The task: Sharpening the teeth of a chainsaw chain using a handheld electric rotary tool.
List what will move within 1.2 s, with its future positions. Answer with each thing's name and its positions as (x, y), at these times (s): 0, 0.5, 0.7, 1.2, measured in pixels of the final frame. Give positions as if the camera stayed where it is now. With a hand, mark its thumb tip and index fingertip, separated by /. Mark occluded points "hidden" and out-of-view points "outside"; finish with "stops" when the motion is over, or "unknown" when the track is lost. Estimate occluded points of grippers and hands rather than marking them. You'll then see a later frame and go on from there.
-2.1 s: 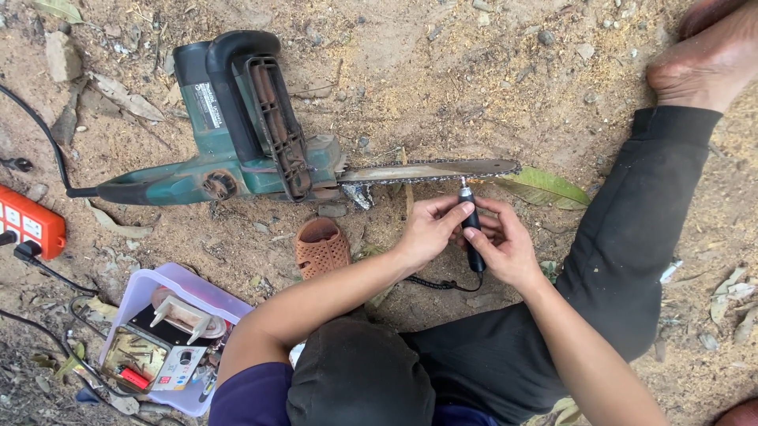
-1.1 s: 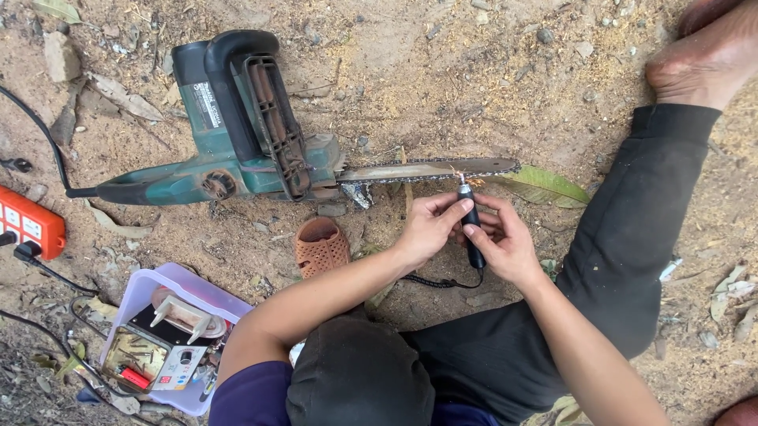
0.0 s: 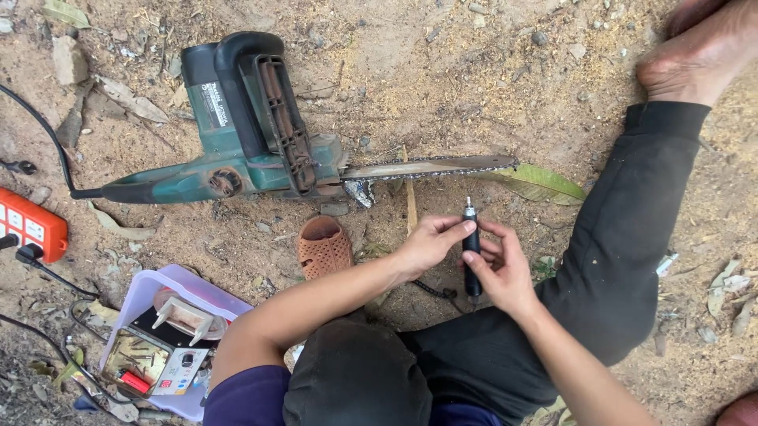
black handheld rotary tool: (471, 250) (434, 226) (430, 219) (413, 209)
white cigarette: (667, 264) (667, 264) (667, 264) outside
left hand: (476, 224)/(481, 225) (442, 195)/(457, 206) (439, 189)/(451, 202) (422, 181)/(434, 191)
right hand: (471, 256)/(483, 222) (610, 288)/(654, 265) (655, 287)/(657, 280) (687, 239)/(701, 236)

